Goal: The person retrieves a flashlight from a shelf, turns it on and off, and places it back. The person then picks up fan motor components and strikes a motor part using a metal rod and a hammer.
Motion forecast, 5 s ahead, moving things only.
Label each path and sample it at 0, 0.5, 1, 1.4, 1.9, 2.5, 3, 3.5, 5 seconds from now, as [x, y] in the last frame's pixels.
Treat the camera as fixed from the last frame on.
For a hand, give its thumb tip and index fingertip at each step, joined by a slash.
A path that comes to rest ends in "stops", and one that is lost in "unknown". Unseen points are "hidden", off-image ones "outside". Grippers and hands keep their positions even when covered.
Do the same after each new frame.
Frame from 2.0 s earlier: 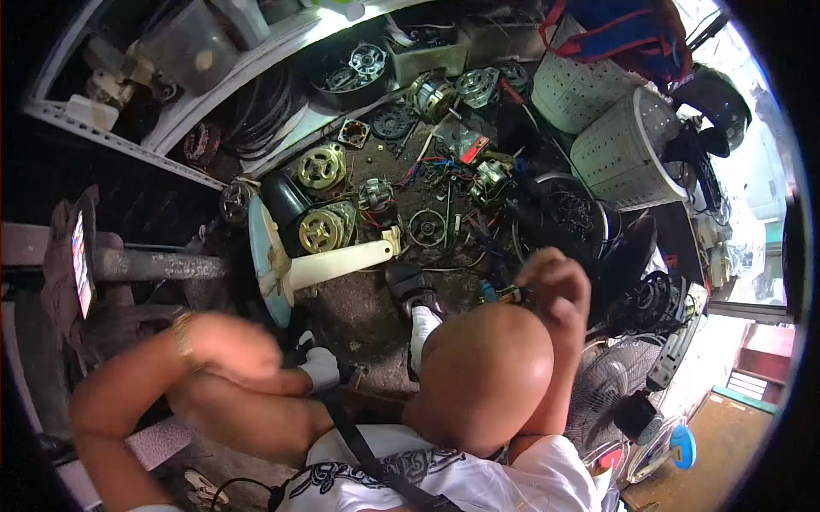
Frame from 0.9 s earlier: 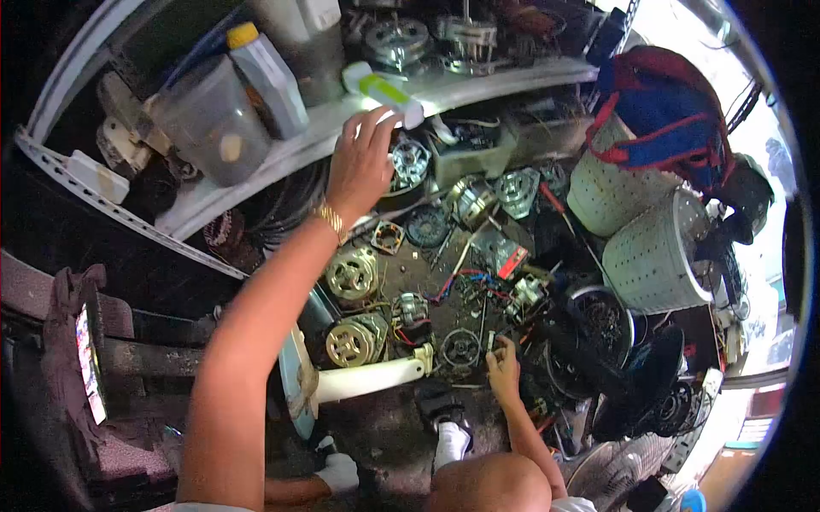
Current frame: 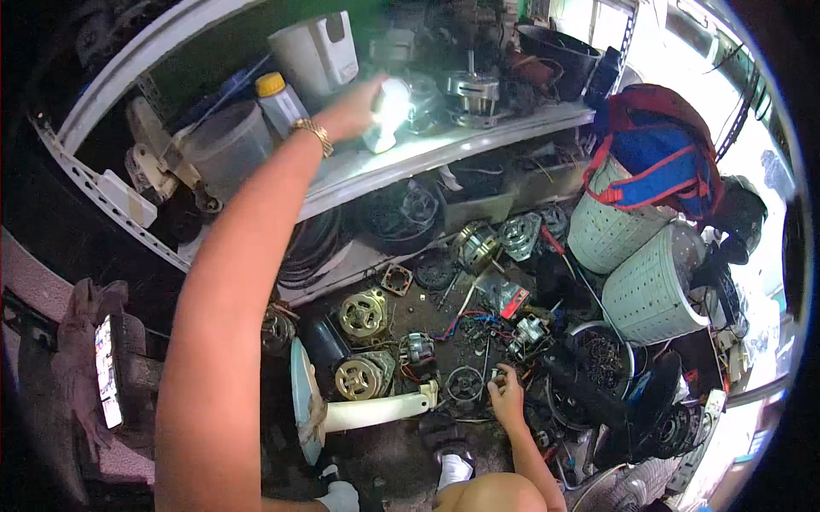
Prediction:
white and green flashlight: [387, 115] [381, 112] [379, 127] [378, 121] [382, 125] [391, 141] [391, 141] hidden [433, 323]
left hand: [384, 118]/[392, 85] [380, 104]/[377, 72] [382, 92]/[381, 83] [384, 92]/[382, 95] [370, 83]/[371, 77] [363, 92]/[360, 73] [375, 161]/[367, 161] [438, 338]/[440, 330] [435, 329]/[445, 304]
right hand: [490, 385]/[500, 367] [492, 387]/[500, 369] [496, 389]/[502, 372] [497, 391]/[504, 374] [498, 393]/[505, 378] [498, 395]/[506, 379] [501, 398]/[507, 382] [504, 402]/[510, 391] [460, 353]/[462, 340]

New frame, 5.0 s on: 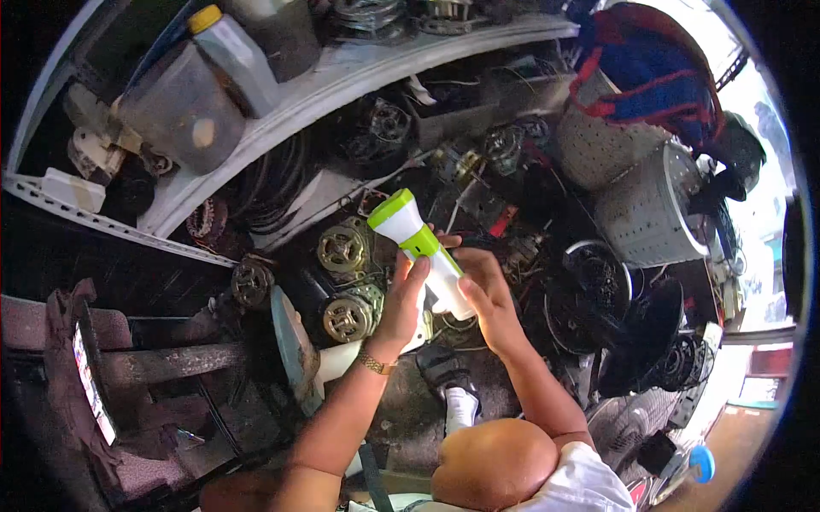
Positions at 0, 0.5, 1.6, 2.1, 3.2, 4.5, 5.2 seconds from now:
white and green flashlight: [422, 250] [478, 275] [468, 337] [468, 338] [350, 41] [337, 61] [139, 337]
left hand: [425, 256]/[432, 225] [459, 283]/[465, 261] [453, 325]/[455, 321] [452, 334]/[452, 323] outside [347, 12]/[323, 19] [158, 267]/[122, 294]
right hand: [456, 282]/[456, 266] [490, 283]/[467, 273] [473, 324]/[453, 339] [473, 322]/[449, 341] [480, 302]/[471, 289] [503, 311]/[497, 297] [514, 342]/[510, 329]

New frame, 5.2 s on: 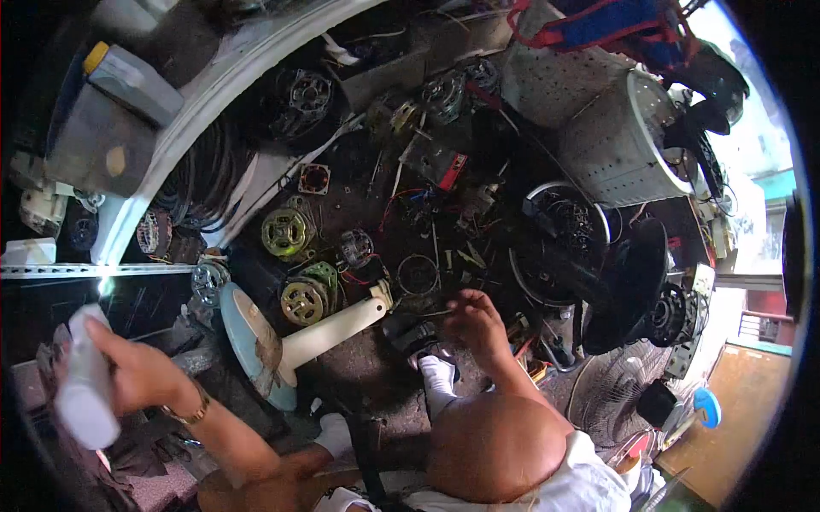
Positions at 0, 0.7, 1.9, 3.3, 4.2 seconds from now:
white and green flashlight: [87, 374] outside [469, 446] [449, 440] [443, 443]
left hand: [82, 311]/[65, 341] outside [445, 466]/[443, 450] [433, 438]/[429, 421] [426, 447]/[427, 433]
right hand: [470, 308]/[465, 293] [657, 383]/[659, 355] [493, 427]/[456, 442] [467, 420]/[434, 445] [460, 425]/[424, 442]

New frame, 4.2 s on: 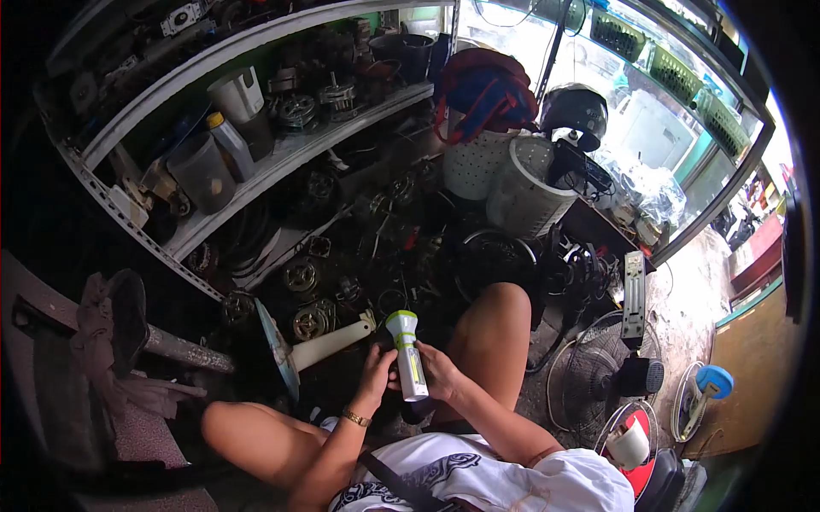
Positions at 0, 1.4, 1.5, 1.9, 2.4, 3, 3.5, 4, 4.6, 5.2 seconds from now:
white and green flashlight: [407, 353] [410, 276] [436, 198] [427, 95] [339, 207] [325, 217] [290, 152] [270, 156] stops
left hand: [394, 350]/[395, 344] [363, 322]/[372, 314] [369, 317]/[376, 310] [374, 308]/[380, 301] [322, 301]/[321, 288] [330, 344]/[328, 324] [327, 382]/[327, 365] [314, 374]/[317, 354] [380, 345]/[378, 334] [381, 316]/[377, 305]
right hand: [417, 339]/[394, 354] [419, 253]/[397, 261] [456, 174]/[421, 186] [456, 49]/[403, 78] [331, 180]/[319, 205] [312, 188]/[305, 209] [299, 157]/[290, 144] [284, 149]/[271, 136] [417, 347]/[415, 340] [420, 296]/[424, 295]

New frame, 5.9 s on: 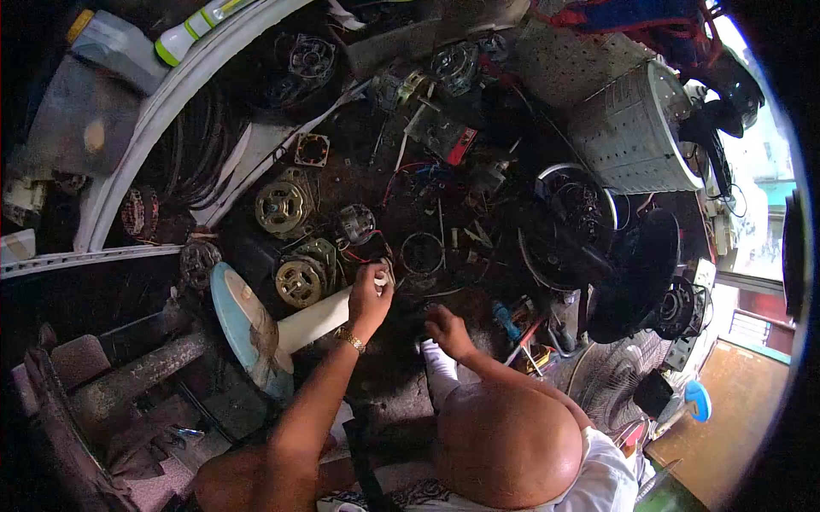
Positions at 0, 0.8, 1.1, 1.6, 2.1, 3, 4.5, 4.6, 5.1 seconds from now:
round dark motor end cover: [422, 253] [422, 253] [422, 253] [432, 278] [424, 279] [413, 227] stops
motor rotor with shaft: hidden hidden hidden hidden hidden [387, 224] [329, 331] [288, 364] [268, 423]
left hand: [392, 284]/[384, 268] [406, 291]/[397, 269] [415, 261]/[400, 233] [430, 282]/[411, 261] [419, 281]/[409, 263] [403, 232]/[390, 228] [360, 352]/[324, 313] [334, 388]/[287, 337] [311, 452]/[260, 392]
right hand: [430, 324]/[430, 316] [456, 274]/[456, 270] [449, 263]/[456, 251] [452, 292]/[453, 273] [445, 293]/[446, 272] [470, 270]/[469, 249] [674, 464]/[686, 445] outside/[682, 507] [403, 425]/[403, 408]

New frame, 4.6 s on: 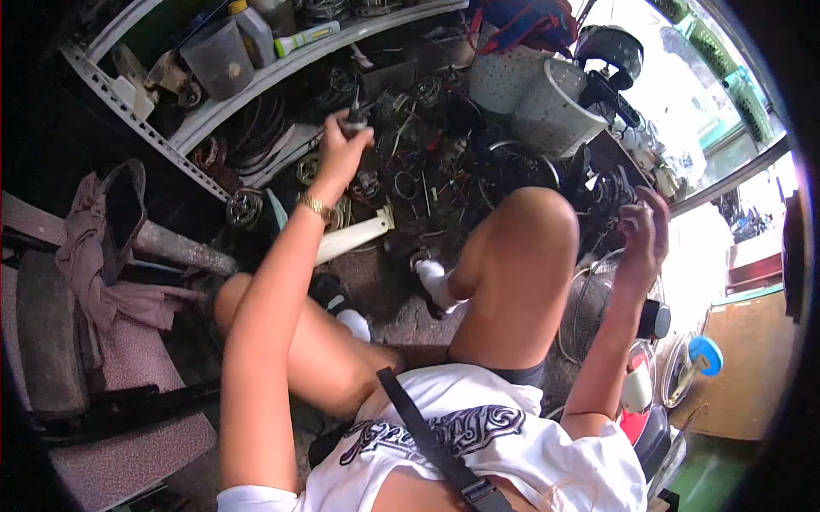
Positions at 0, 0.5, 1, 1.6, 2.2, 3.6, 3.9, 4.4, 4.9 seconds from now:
motor rotor with shaft: [352, 124] [348, 115] [321, 126] [301, 127] [315, 133] [254, 122] stops
brass-colored fan motor: [337, 214] [337, 214] [337, 214] [337, 214] [337, 214] [337, 214] [324, 212] [336, 199] [365, 162]
left hand: [371, 131]/[354, 116] [365, 120]/[349, 106] [335, 125]/[327, 121] [319, 127]/[309, 115] [334, 136]/[319, 121] [267, 121]/[261, 112] [269, 126]/[261, 115] [274, 123]/[266, 111] [268, 120]/[260, 111]
right hand: [644, 207]/[640, 189] [403, 280]/[402, 271] [390, 358]/[388, 362] [400, 319]/[401, 310] [368, 301]/[364, 288] [333, 216]/[333, 197] [314, 217]/[323, 193] [347, 184]/[352, 185] [382, 154]/[361, 155]

